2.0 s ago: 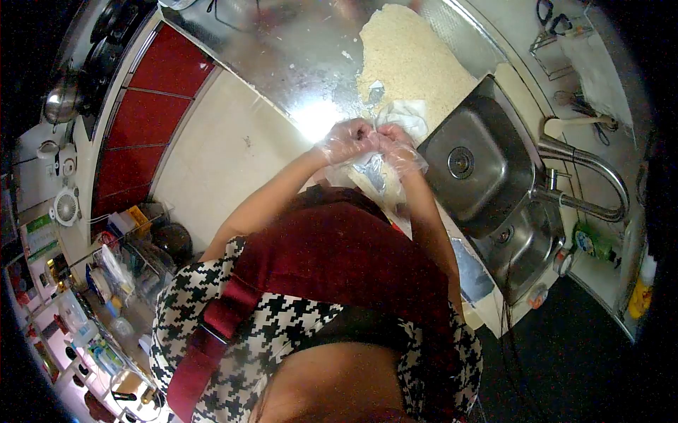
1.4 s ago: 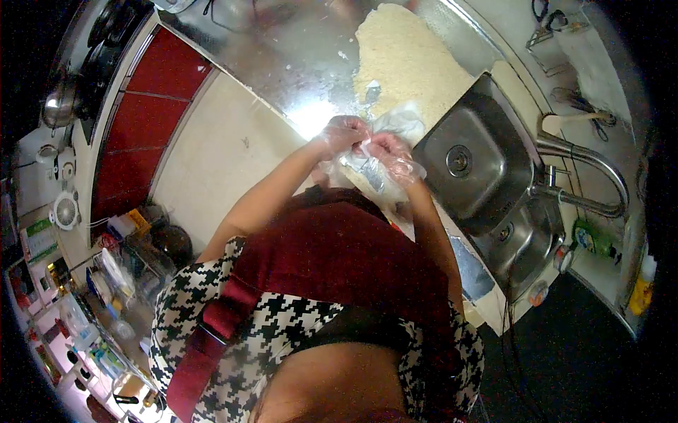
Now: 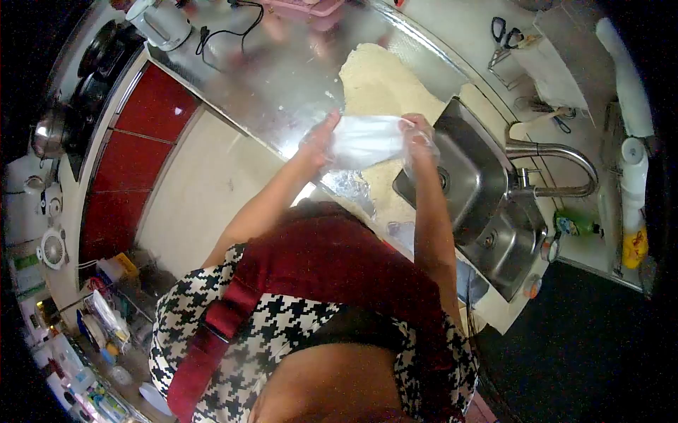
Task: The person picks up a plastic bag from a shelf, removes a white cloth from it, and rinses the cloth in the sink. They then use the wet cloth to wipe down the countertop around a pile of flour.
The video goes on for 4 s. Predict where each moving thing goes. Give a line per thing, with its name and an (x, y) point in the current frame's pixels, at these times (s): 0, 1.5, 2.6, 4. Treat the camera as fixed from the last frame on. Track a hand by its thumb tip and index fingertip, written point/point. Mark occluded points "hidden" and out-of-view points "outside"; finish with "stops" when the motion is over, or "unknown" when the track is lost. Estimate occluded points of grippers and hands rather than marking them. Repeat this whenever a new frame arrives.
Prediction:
thin white translucent plastic bag: (367, 140) (365, 159) (369, 154) (376, 157)
left hand: (333, 111)/(346, 123) (367, 139)/(367, 140) (379, 149)/(372, 153) (379, 144)/(374, 144)
right hand: (400, 124)/(402, 123) (376, 148)/(375, 145) (377, 144)/(378, 142) (384, 146)/(384, 144)

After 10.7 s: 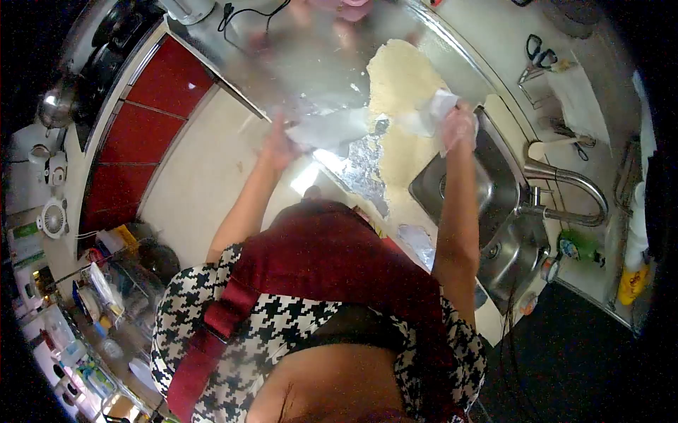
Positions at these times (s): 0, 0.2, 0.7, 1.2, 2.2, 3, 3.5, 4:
thin white translucent plastic bag: (355, 125) (358, 136) (371, 98) (406, 199) (344, 122) (355, 86) hidden hidden
left hand: (289, 116)/(302, 116) (332, 163)/(321, 145) (322, 129)/(329, 125) (375, 97)/(374, 85) (340, 127)/(339, 127) (349, 102)/(342, 84) (377, 115)/(373, 107) (321, 35)/(327, 47)
right hand: (456, 108)/(450, 108) (442, 123)/(444, 122) (401, 139)/(417, 125) (451, 150)/(444, 144) (358, 105)/(358, 105) (350, 88)/(341, 84) (545, 176)/(541, 167) (538, 217)/(536, 214)

